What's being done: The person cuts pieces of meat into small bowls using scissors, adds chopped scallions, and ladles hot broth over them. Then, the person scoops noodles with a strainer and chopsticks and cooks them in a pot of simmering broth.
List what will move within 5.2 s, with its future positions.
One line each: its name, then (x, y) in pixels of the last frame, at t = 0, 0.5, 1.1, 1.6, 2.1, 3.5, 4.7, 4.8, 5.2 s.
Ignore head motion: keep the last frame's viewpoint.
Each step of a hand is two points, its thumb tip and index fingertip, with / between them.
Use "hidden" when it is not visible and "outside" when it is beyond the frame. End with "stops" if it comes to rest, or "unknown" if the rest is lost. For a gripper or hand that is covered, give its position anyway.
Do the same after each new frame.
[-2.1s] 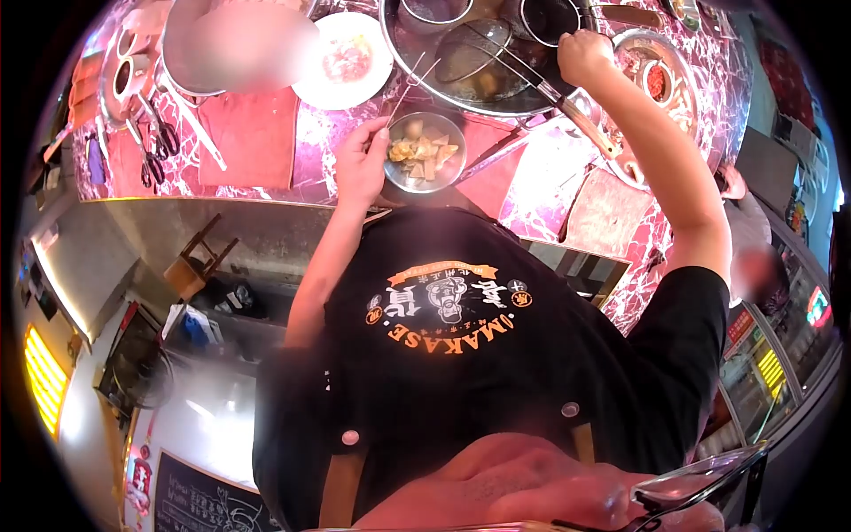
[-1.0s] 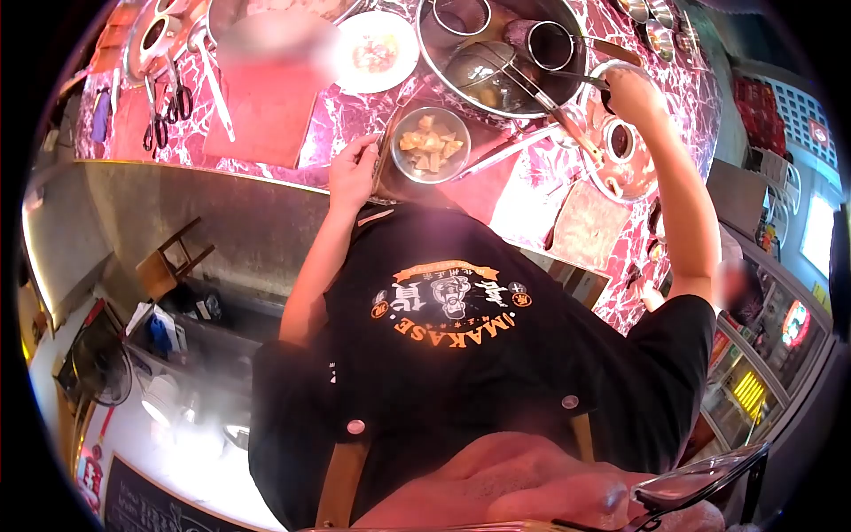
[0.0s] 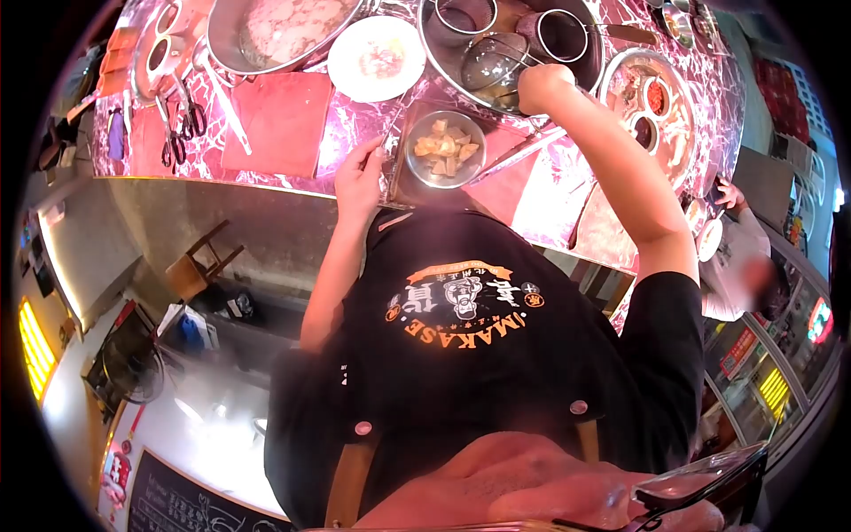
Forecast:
black-handled scissors: hidden hidden (578, 100) (573, 98) (499, 170) (496, 150) (565, 93) (567, 93) (538, 95)
two-pronged metal fork: (391, 128) (366, 149) (429, 131) (479, 57) (495, 93) (491, 74) (492, 69) (494, 69) (498, 72)
wire skimmer with wooden handle: (516, 64) (538, 54) (541, 54) (541, 54) (541, 54) hidden hidden hidden hidden
left hand: (380, 153)/(381, 143) (353, 171)/(354, 160) (419, 145)/(418, 135) (455, 95)/(449, 97) (508, 145)/(515, 139) (499, 100)/(506, 121) (467, 69)/(461, 65) (464, 69)/(458, 67) (484, 81)/(487, 83)
right hand: (533, 100)/(535, 91) (536, 94)/(533, 87) (606, 117)/(600, 105) (593, 119)/(598, 100) (536, 180)/(532, 167) (495, 153)/(497, 131) (597, 109)/(589, 87) (597, 107)/(592, 88) (560, 95)/(560, 92)

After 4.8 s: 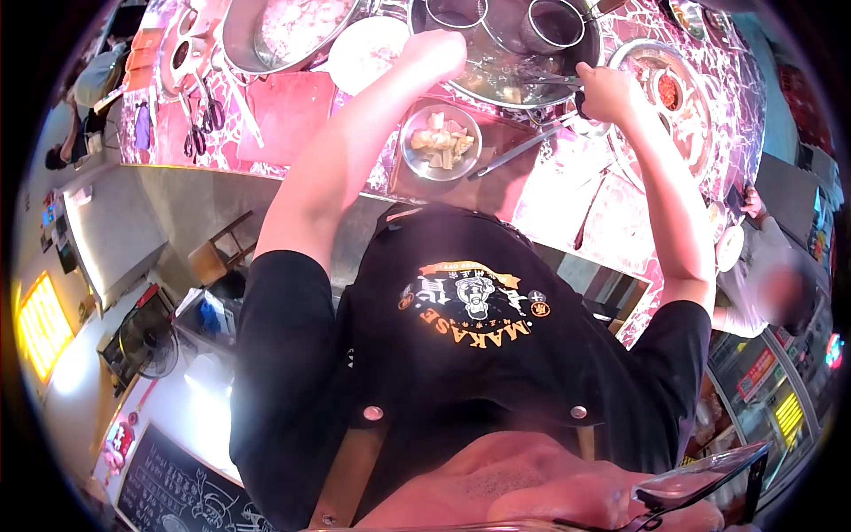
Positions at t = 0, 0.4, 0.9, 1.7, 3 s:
black-handled scissors: (558, 81) (532, 86) (556, 77) (543, 109) (505, 162)
two-pronged metal fork: (484, 61) (488, 64) (493, 66) (449, 92) (418, 163)
left hand: (452, 62)/(449, 60) (475, 74)/(480, 76) (468, 64)/(469, 66) (447, 118)/(451, 110) (398, 183)/(404, 173)
right hand: (591, 94)/(586, 75) (554, 84)/(556, 82) (590, 91)/(576, 73) (566, 129)/(559, 115) (546, 190)/(528, 160)

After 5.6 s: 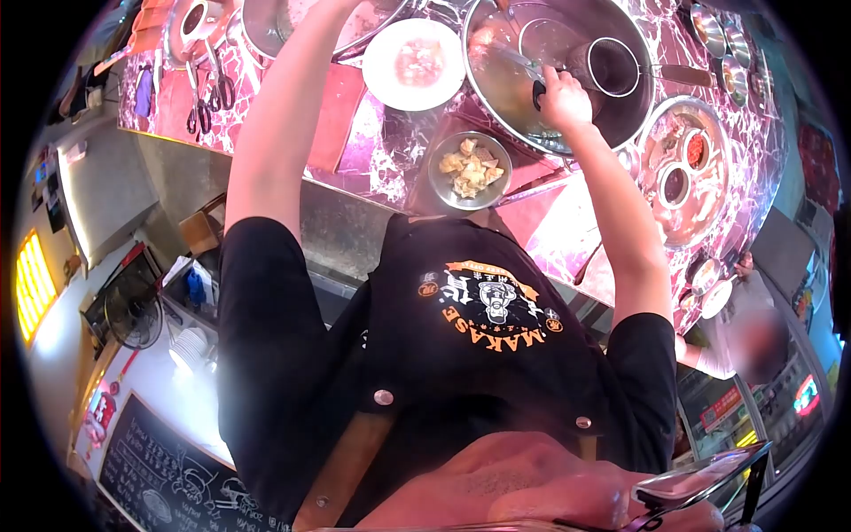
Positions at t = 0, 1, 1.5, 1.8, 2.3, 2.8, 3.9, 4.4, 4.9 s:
black-handled scissors: (531, 72) (546, 99) (557, 100) (549, 98) (527, 79) (505, 74) (590, 115) (606, 146) (628, 170)
two-pronged metal fork: hidden (344, 108) (340, 110) (335, 115) (424, 21) hidden hidden (698, 62) hidden
cylindrical noodle strainer with wooden handle: (612, 66) (612, 66) (612, 66) (612, 66) (612, 66) (612, 66) (612, 66) (615, 74) (585, 43)
left hand: outside (331, 144)/(335, 139) (326, 146)/(331, 141) (324, 152)/(327, 147) (425, 45)/(420, 39) outside outside (705, 84)/(684, 42) (624, 4)/(623, 2)
right hand: (544, 93)/(550, 76) (564, 115)/(558, 106) (576, 120)/(574, 108) (572, 114)/(567, 101) (518, 78)/(521, 87) (499, 68)/(506, 79) (596, 127)/(595, 126) (611, 175)/(614, 166) (626, 204)/(630, 190)

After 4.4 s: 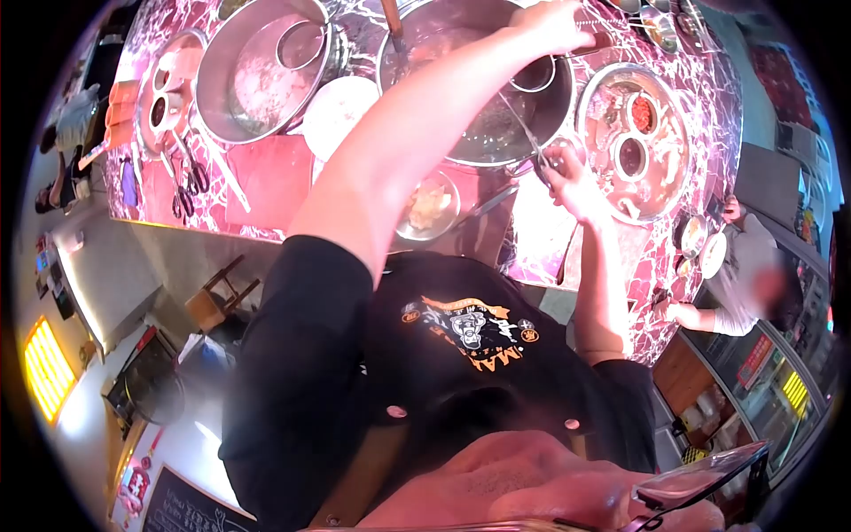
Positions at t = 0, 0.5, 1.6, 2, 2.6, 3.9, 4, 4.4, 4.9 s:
black-handled scissors: (532, 141) (556, 157) (531, 83) (564, 113) (475, 215) (529, 89) (532, 82) (548, 149) (469, 212)
two-pronged metal fork: (592, 23) hidden hidden hidden (398, 226) (350, 223) (352, 223) (370, 225) (394, 229)
cylindrical noodle strainer with wooden handle: (531, 69) (497, 50) (428, 51) stops
left hand: (602, 41)/(575, 9) outside (387, 26)/(372, 13) (336, 121)/(341, 114) (382, 244)/(386, 236) (336, 246)/(336, 235) (342, 242)/(344, 230) (408, 192)/(415, 179) (381, 250)/(387, 239)
right hand: (543, 167)/(547, 158) (569, 190)/(572, 175) (554, 95)/(552, 91) (579, 132)/(575, 125) (495, 251)/(490, 222) (532, 80)/(533, 73) (547, 93)/(550, 87) (558, 173)/(548, 156) (488, 255)/(480, 221)

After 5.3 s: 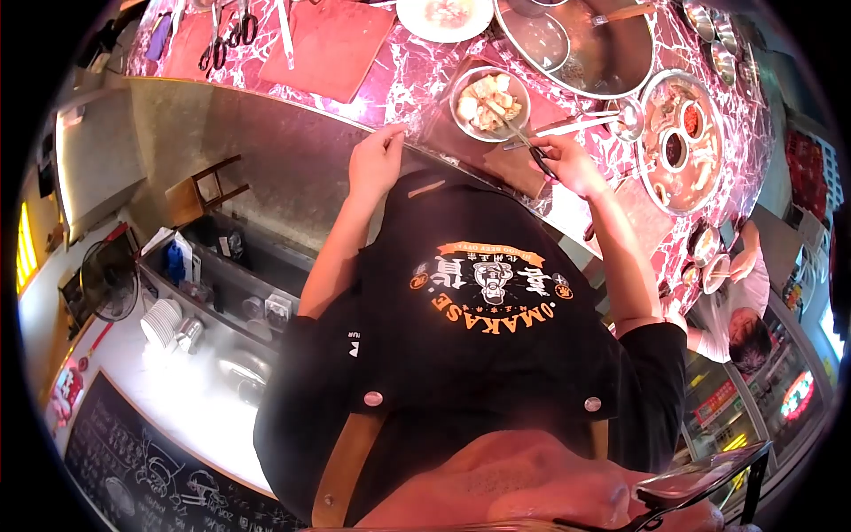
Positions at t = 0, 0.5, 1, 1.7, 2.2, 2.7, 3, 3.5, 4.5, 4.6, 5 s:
small steel bowl of meat: (489, 104) (489, 104) (489, 104) (422, 76) outside outside outside outside outside outside outside
black-handled scissors: (528, 144) (625, 235) (634, 228) hidden hidden hidden (637, 221) stops
two-pronged metal fork: (541, 134) (600, 173) hidden hidden hidden hidden hidden hidden hidden hidden hidden
left hand: (400, 137)/(401, 126) (608, 192)/(610, 189) (545, 198)/(537, 197) (392, 96)/(386, 67) outside outside outside outside outside outside outside
right hand: (537, 163)/(530, 145) (620, 243)/(631, 234) (637, 244)/(647, 244) outside outside outside unknown

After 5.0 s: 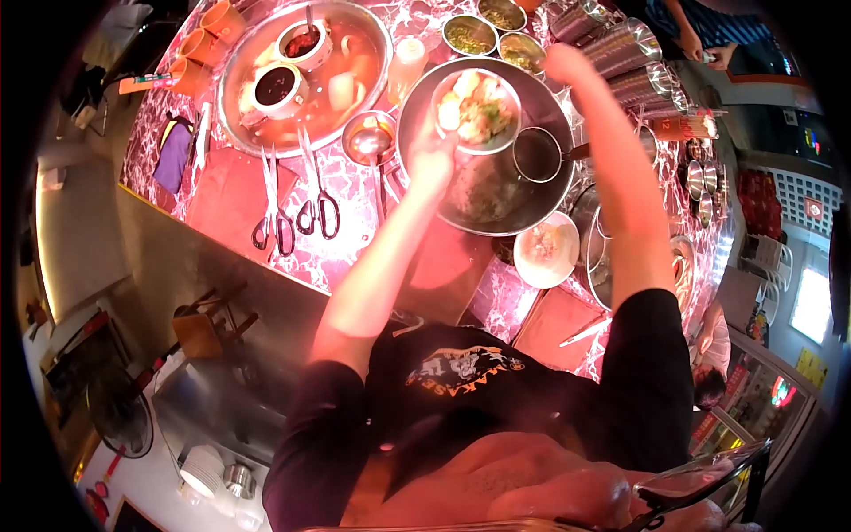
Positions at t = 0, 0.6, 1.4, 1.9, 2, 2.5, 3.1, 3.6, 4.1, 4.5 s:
small steel bowl of meat: (477, 110) (441, 251) (617, 359) (628, 357) (625, 355) (622, 350) (673, 298) (661, 314) (637, 329) (630, 351)
squeeze bottle of oil: (406, 68) (460, 86) (633, 391) (646, 372) (664, 356) (700, 262) (703, 273) stops
long thin dark sauce spoon: hidden hidden hidden (639, 393) (639, 393) hidden hidden (628, 336) (627, 335) (676, 327)
left hand: (456, 134)/(443, 104) (413, 277)/(407, 249) (602, 359)/(608, 338) (614, 357)/(620, 337) (612, 356)/(619, 335) (603, 359)/(602, 335) (663, 309)/(660, 288) (648, 327)/(650, 303) (621, 344)/(622, 321) (618, 357)/(619, 334)
right hand: (547, 66)/(550, 66) (436, 111)/(462, 69) (627, 394)/(644, 376) (640, 380)/(654, 362) (657, 364)/(672, 346) (690, 246)/(704, 229) (695, 302)/(702, 295) (630, 350)/(630, 344) (628, 352)/(628, 343) (665, 329)/(666, 323)

